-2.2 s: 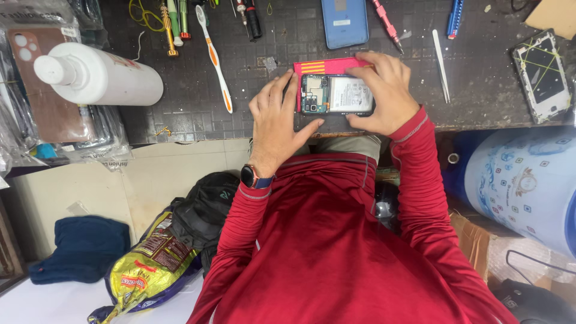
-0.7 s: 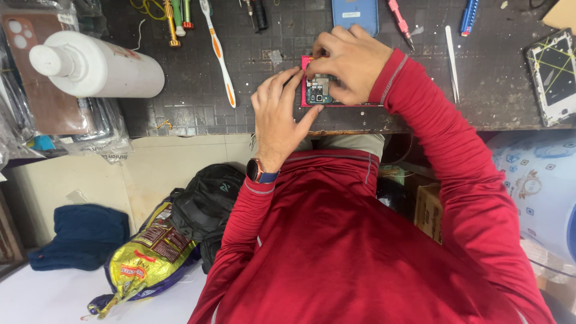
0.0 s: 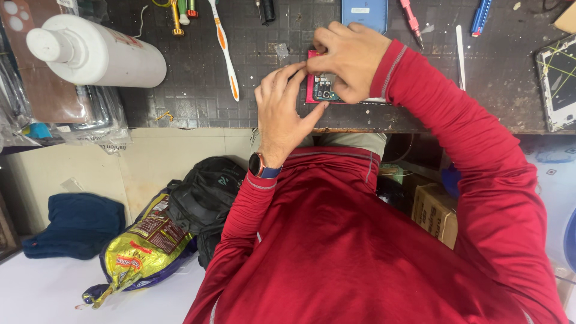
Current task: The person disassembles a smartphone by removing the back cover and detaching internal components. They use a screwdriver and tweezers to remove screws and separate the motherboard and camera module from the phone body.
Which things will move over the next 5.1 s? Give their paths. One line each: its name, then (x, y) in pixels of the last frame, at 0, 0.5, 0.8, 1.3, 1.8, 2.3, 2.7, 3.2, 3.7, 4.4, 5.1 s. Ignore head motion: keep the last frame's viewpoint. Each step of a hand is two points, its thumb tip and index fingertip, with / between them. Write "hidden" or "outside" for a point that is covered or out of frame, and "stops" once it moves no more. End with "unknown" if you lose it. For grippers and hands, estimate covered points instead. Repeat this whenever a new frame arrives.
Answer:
opened smartphone body with battery: (346, 85) (349, 81) (349, 77) (333, 89) (319, 111) (324, 130) (341, 122) (355, 131) (357, 134) (359, 150) (357, 152)
blue utility knife: (482, 14) (482, 14) (482, 14) (482, 14) (487, 4) (532, 36) (511, 63) (481, 70) (483, 90) (511, 143) (504, 127)
green phone motherboard: (326, 86) (327, 78) (332, 70) (327, 59) (312, 78) (318, 99) (337, 90) (356, 102) (359, 106) (360, 124) (361, 126)
left hand: (325, 104)/(305, 68) (324, 104)/(306, 68) (316, 101)/(298, 71) (315, 79)/(344, 52) (276, 94)/(334, 65) (286, 126)/(351, 94) (322, 112)/(365, 86) (350, 131)/(381, 98) (351, 138)/(377, 107) (335, 153)/(380, 130) (314, 123)/(382, 120)
right hand: (341, 82)/(314, 69) (352, 110)/(352, 57) (350, 101)/(361, 50) (323, 114)/(354, 60) (476, 13)/(505, 5) outside/(562, 11) (543, 59)/(559, 42) (510, 59)/(536, 49) (423, 98)/(428, 86) (429, 122)/(481, 114) (415, 107)/(471, 106)

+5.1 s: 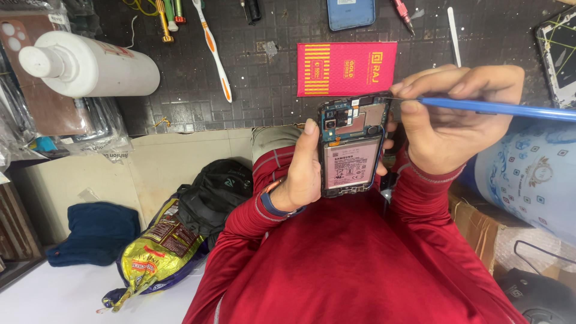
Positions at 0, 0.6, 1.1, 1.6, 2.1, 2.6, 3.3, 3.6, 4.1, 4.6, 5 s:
opened smartphone body with battery: (353, 145) (351, 147) (347, 139) (345, 137) (347, 127) (337, 121) stops
blue utility knife: (495, 108) (495, 66) (456, 51) (477, 29) (424, 36) stops
green phone motherboard: (355, 118) (356, 121) (355, 128) (349, 122) (352, 103) (349, 98) (340, 89) stops
left hand: (307, 118)/(376, 111) (310, 120)/(375, 117) (305, 116)/(368, 121) (308, 105)/(371, 103) (310, 93)/(367, 95) (308, 97)/(355, 94) (301, 97)/(351, 90) (302, 100)/(349, 94) (310, 104)/(355, 98) (310, 104)/(345, 94) (307, 104)/(342, 89)
right hand: (406, 94)/(463, 89) (409, 88)/(457, 68) (400, 103)/(426, 69) (436, 51)/(449, 30) (408, 93)/(420, 88) (338, 121)/(343, 111) (366, 101)/(378, 96) (369, 96)/(376, 94) (365, 97)/(369, 95) (367, 95)/(371, 97) (363, 91)/(367, 85)

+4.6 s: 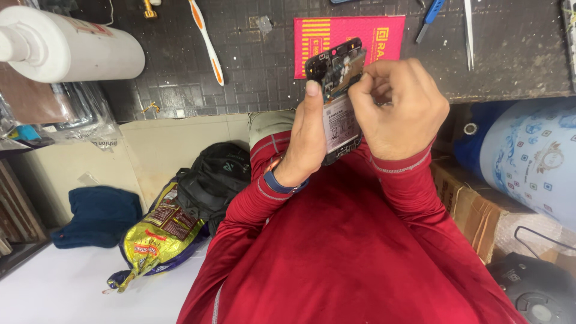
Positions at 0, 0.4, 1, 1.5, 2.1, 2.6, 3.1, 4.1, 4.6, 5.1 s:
opened smartphone body with battery: (337, 103) (337, 103) (337, 103) (339, 107) (336, 108) (334, 107) (327, 72) (330, 49) stops
green phone motherboard: (344, 72) (343, 72) (345, 75) (345, 76) (402, 76) (491, 16) (433, 55) (432, 56) (436, 55) (431, 61)
left hand: (308, 87)/(347, 75) (305, 87)/(343, 70) (309, 88)/(347, 74) (303, 85)/(356, 79) (300, 83)/(354, 73) (299, 83)/(349, 70) (311, 72)/(312, 50) (326, 93)/(314, 68) (324, 91)/(310, 67) (320, 115)/(312, 80)
right hand: (369, 77)/(373, 79) (365, 72)/(370, 66) (366, 73)/(374, 79) (371, 88)/(375, 51) (409, 80)/(437, 62) (502, 34)/(519, 28) (444, 66)/(460, 55) (446, 65)/(460, 59) (452, 66)/(466, 60) (445, 70)/(459, 63)

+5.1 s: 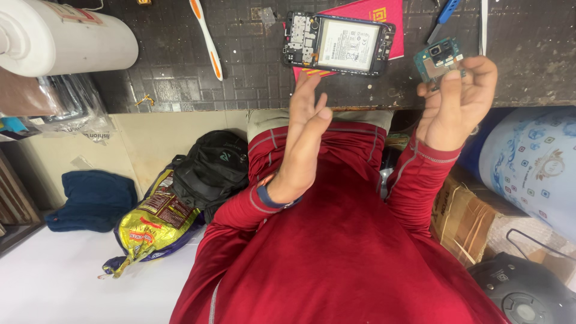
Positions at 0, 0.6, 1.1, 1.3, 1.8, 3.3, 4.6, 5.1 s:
opened smartphone body with battery: (338, 44) (339, 44) (342, 55) (342, 55) (342, 49) stops
green phone motherboard: (439, 60) (418, 62) (413, 58) (415, 57) (384, 90) (358, 92) (358, 83) (363, 82)
left hand: (322, 114)/(314, 75) (329, 97)/(298, 22) (324, 97)/(304, 18) (324, 92)/(309, 19) (354, 118)/(353, 79) (350, 106)/(351, 84) (350, 103)/(347, 82) (351, 100)/(348, 87)
right hand: (453, 71)/(468, 64) (431, 72)/(449, 61) (428, 65)/(445, 59) (429, 68)/(451, 57) (407, 91)/(430, 80) (371, 82)/(383, 79) (370, 89)/(378, 81) (359, 89)/(369, 82)

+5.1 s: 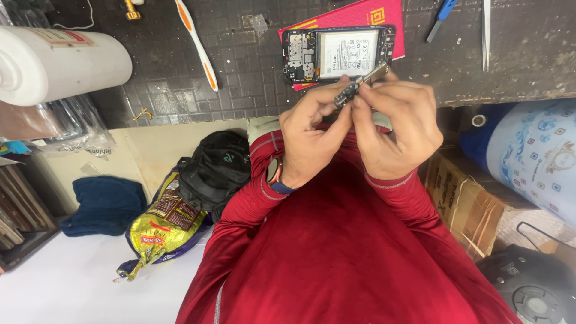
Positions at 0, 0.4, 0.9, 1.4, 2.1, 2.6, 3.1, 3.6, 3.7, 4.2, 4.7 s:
green phone motherboard: (361, 86) (365, 85) (359, 74) (330, 57) (338, 59) (336, 63) (338, 64) (342, 71) (342, 70) (331, 62) (318, 57)
small silver camera module: hidden hidden hidden hidden hidden hidden hidden (341, 77) (342, 77) (358, 66) hidden
left hand: (350, 103)/(346, 90) (351, 100)/(349, 90) (347, 93)/(342, 78) (324, 79)/(323, 54) (328, 85)/(321, 60) (329, 86)/(321, 63) (329, 88)/(321, 65) (331, 90)/(327, 67) (331, 92)/(327, 68) (323, 81)/(319, 59) (314, 77)/(307, 55)
right hand: (357, 93)/(366, 87) (361, 93)/(377, 85) (367, 74)/(375, 72) outside (337, 71)/(344, 59) (340, 67)/(349, 61) (340, 69)/(351, 65) (344, 70)/(355, 66) (344, 70)/(356, 66) (367, 54)/(375, 54) unknown

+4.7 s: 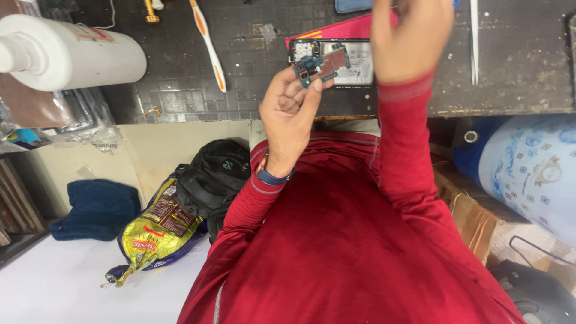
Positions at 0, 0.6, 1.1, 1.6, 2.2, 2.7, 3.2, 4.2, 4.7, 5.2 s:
green phone motherboard: (321, 67) (330, 66) (339, 64) (341, 60) (335, 53) (322, 53) (329, 62) (335, 81) (331, 72) (331, 70)
small dark camera module: hidden hidden hidden (343, 76) (357, 63) outside stops
left hand: (317, 84)/(311, 64) (321, 87)/(310, 70) (328, 83)/(320, 72) (331, 81)/(324, 67) (328, 72)/(320, 58) (313, 62)/(312, 44) (324, 73)/(327, 51) (322, 82)/(333, 74) (324, 87)/(338, 84) (324, 85)/(339, 81)

